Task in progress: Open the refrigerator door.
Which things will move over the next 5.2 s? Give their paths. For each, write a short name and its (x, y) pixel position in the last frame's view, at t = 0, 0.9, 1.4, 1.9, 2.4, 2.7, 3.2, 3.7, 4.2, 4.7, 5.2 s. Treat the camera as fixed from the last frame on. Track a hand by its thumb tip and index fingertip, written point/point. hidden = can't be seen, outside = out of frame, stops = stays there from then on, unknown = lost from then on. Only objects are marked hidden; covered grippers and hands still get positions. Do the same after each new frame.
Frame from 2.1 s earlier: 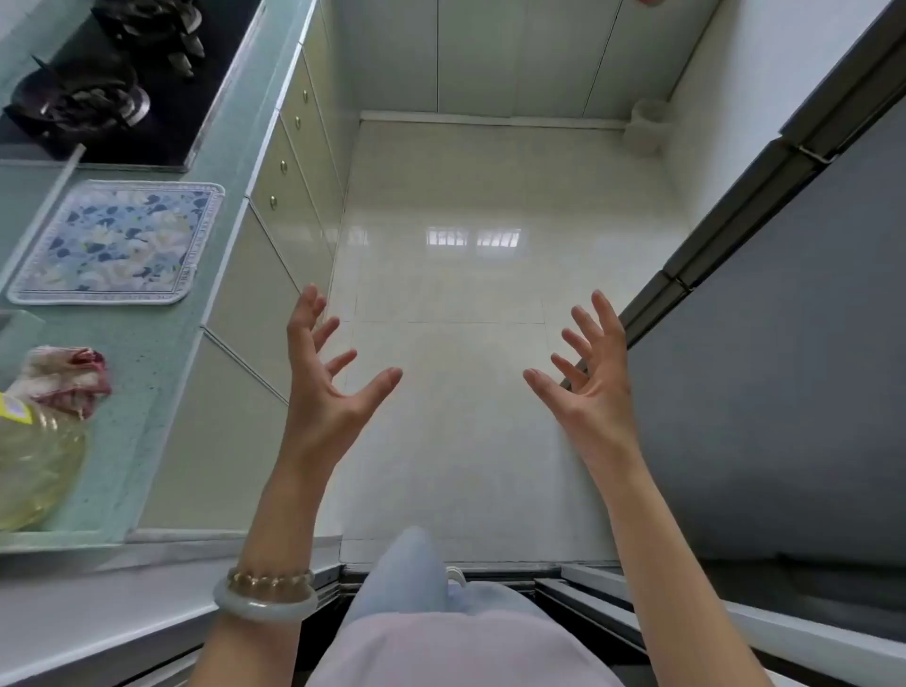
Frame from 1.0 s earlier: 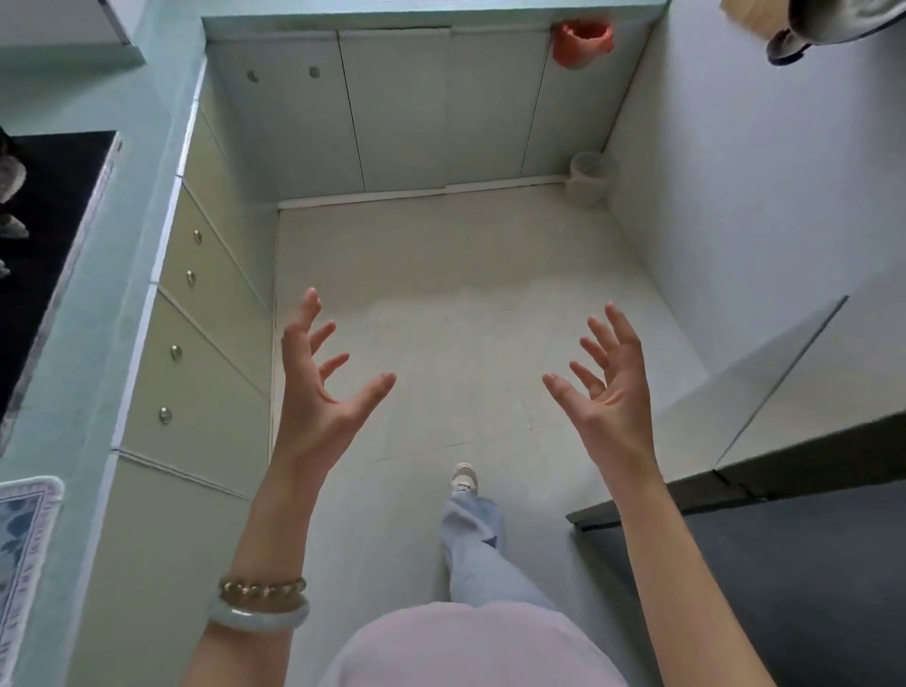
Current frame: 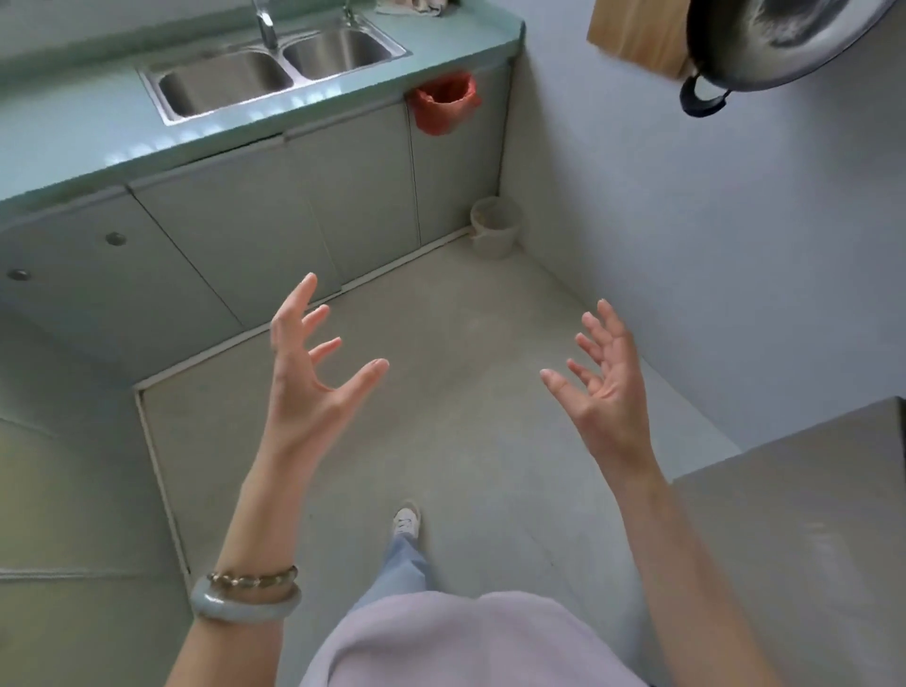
left hand: (386, 363)/(320, 279) (574, 166)/(589, 110) (742, 142)/(777, 100) (881, 130)/outside outside outside outside outside outside outside outside
right hand: (544, 371)/(596, 302) (667, 242)/(745, 230) (794, 236)/(898, 225) (873, 235)/outside (894, 202)/outside outside outside unknown

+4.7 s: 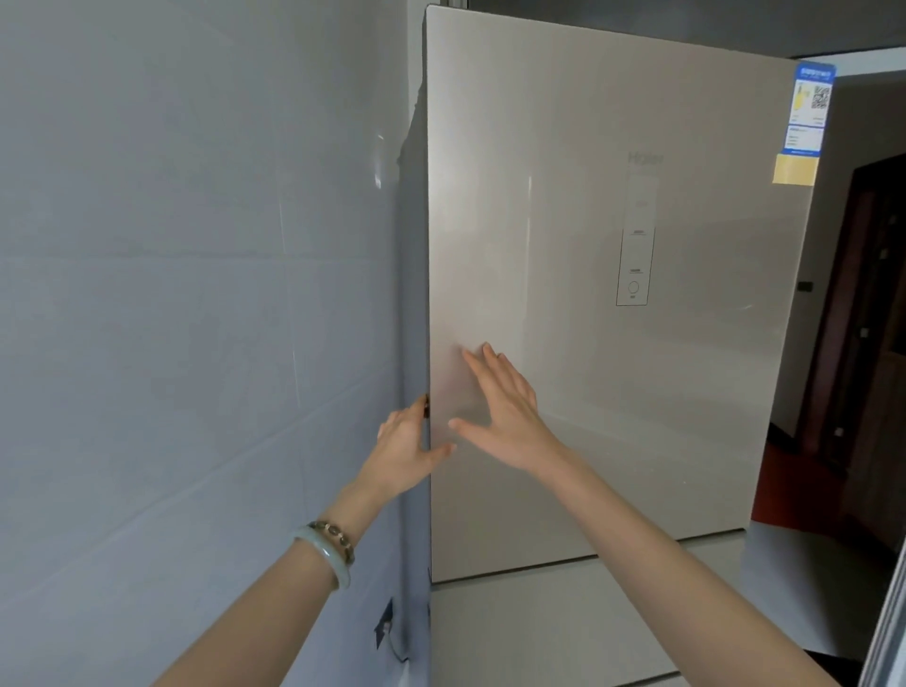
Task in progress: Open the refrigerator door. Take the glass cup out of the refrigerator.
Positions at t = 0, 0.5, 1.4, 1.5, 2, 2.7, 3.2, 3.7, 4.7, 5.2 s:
beige upper refrigerator door: (609, 297) (609, 301) (705, 407) (707, 412) outside outside outside outside outside outside
left hand: (458, 444)/(442, 397) (458, 454)/(440, 412) (624, 665)/(580, 518) (642, 670)/(581, 512) outside/(809, 596) outside outside outside outside outside
right hand: (452, 419)/(467, 346) (461, 426)/(478, 350) (623, 536)/(673, 419) (666, 557)/(717, 430) outside outside outside outside outside outside

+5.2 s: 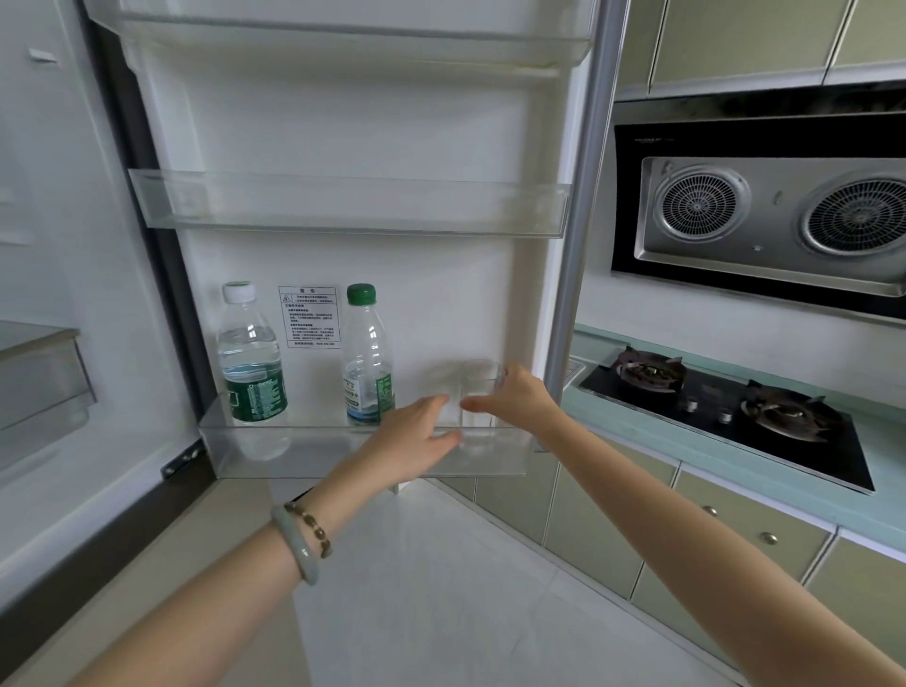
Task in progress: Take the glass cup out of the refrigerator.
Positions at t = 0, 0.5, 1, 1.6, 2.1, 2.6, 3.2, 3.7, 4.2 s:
beige upper refrigerator door: (368, 234) (368, 234) (362, 228) (373, 229) (379, 223) (387, 231) (403, 231) (424, 221) (424, 221)
clear glass cup: (480, 402) (477, 398) (476, 363) (482, 346) (481, 324) (463, 319) (465, 320) (488, 286) (526, 286)
left hand: (460, 430)/(447, 391) (461, 437)/(450, 401) (444, 419)/(455, 412) (448, 384)/(466, 374) (443, 362)/(455, 350) (437, 367)/(458, 343) (438, 365)/(460, 348) (440, 335)/(444, 331) (452, 324)/(473, 338)
right hand: (461, 401)/(498, 385) (455, 403)/(490, 387) (457, 363)/(491, 345) (456, 357)/(476, 341) (447, 342)/(459, 327) (432, 337)/(441, 321) (433, 341)/(440, 323) (449, 301)/(451, 282) (480, 303)/(473, 281)

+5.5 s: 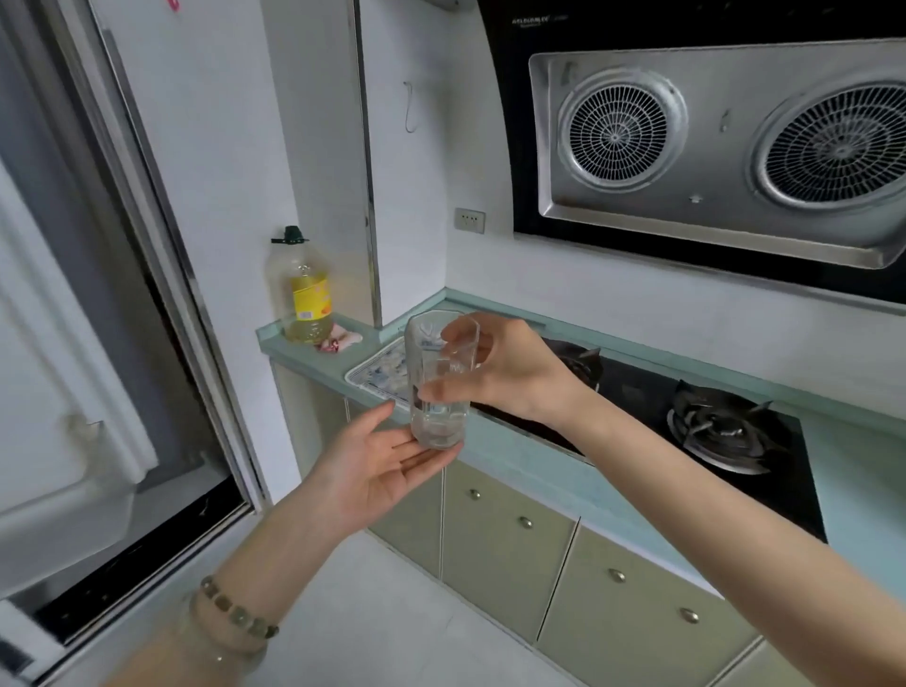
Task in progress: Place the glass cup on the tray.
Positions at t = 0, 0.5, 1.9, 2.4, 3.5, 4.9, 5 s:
clear glass cup: (440, 380) (452, 324) (398, 297) (390, 320) (402, 335) (417, 335) (417, 335)
left hand: (404, 401)/(448, 429) (433, 356)/(450, 366) (390, 318)/(391, 325) (383, 339)/(384, 345) (396, 351)/(399, 357) (414, 269)/(425, 272) (409, 253)/(420, 245)
right hand: (417, 390)/(441, 343) (437, 337)/(447, 312) (390, 309)/(397, 294) (379, 330)/(395, 320) (390, 342)/(409, 335) (421, 280)/(455, 268) (424, 265)/(464, 249)

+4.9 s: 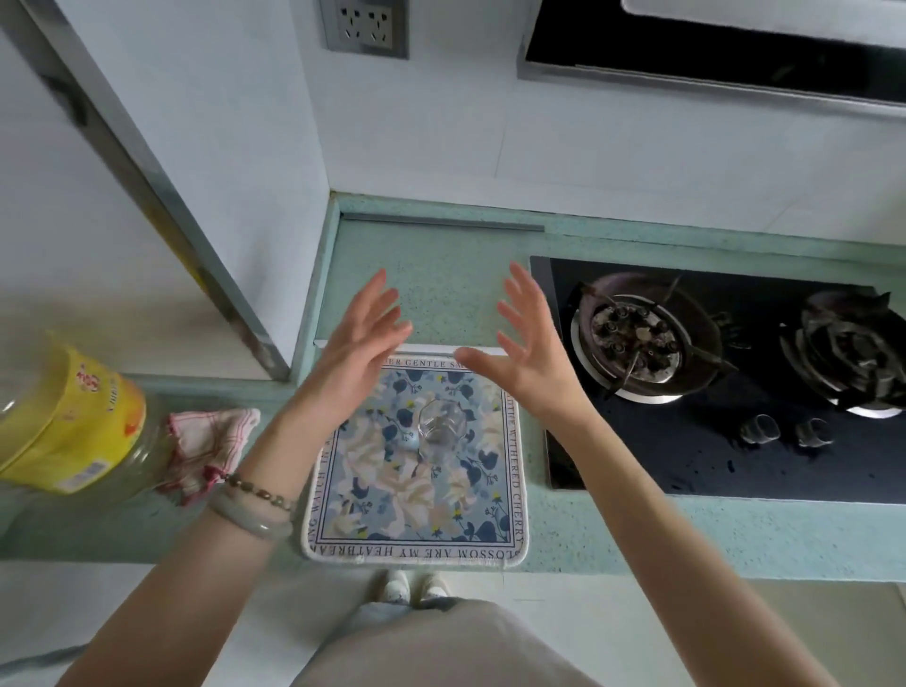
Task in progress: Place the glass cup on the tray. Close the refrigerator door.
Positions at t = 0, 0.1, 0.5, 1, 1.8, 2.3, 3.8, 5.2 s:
left hand: (422, 326)/(395, 271) (427, 313)/(382, 219) (454, 342)/(376, 189) (584, 346)/(555, 174) outside outside unknown
right hand: (458, 355)/(506, 263) (484, 331)/(562, 223) (530, 335)/(642, 216) (653, 364)/(799, 272) outside unknown

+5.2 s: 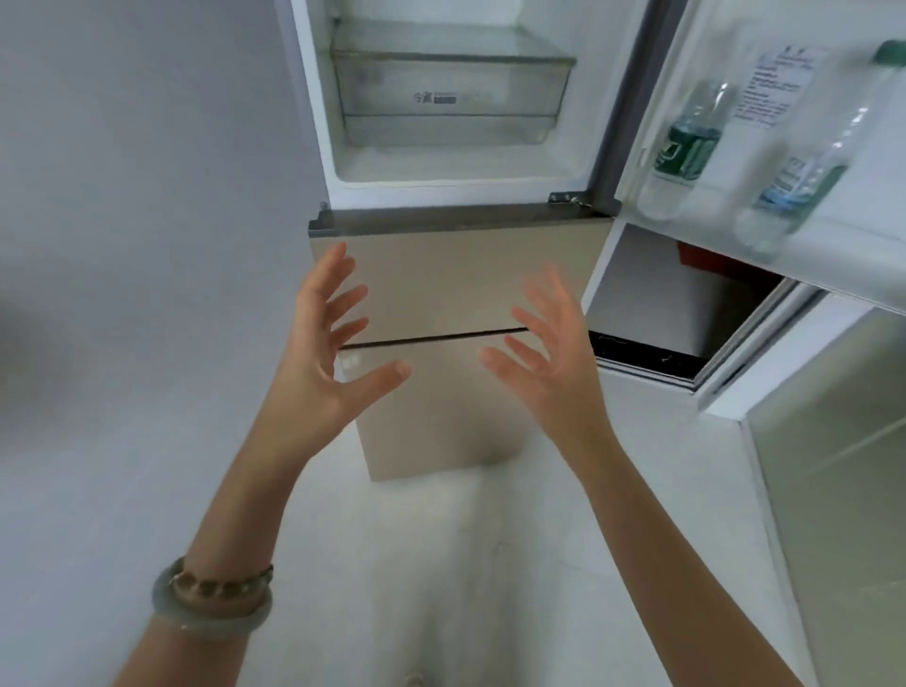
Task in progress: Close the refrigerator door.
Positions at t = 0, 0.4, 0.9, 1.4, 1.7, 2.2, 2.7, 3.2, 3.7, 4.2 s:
beige upper refrigerator door: (786, 135) (786, 135) (786, 135) (786, 135) (786, 135) outside outside outside hidden hidden
left hand: (412, 362)/(346, 243) (563, 319)/(523, 184) (739, 256)/(756, 107) (748, 288)/(819, 185) (737, 264)/(780, 172) (734, 273)/(778, 192) (693, 276)/(746, 204) (635, 285)/(682, 203) (761, 252)/(814, 161) (794, 240)/(796, 118)
right hand: (478, 347)/(539, 264) (622, 320)/(718, 239) (848, 253)/outside (865, 246)/outside (870, 294)/outside (884, 313)/outside (851, 326)/(872, 245) (770, 310)/(820, 225) (861, 259)/outside (871, 207)/outside

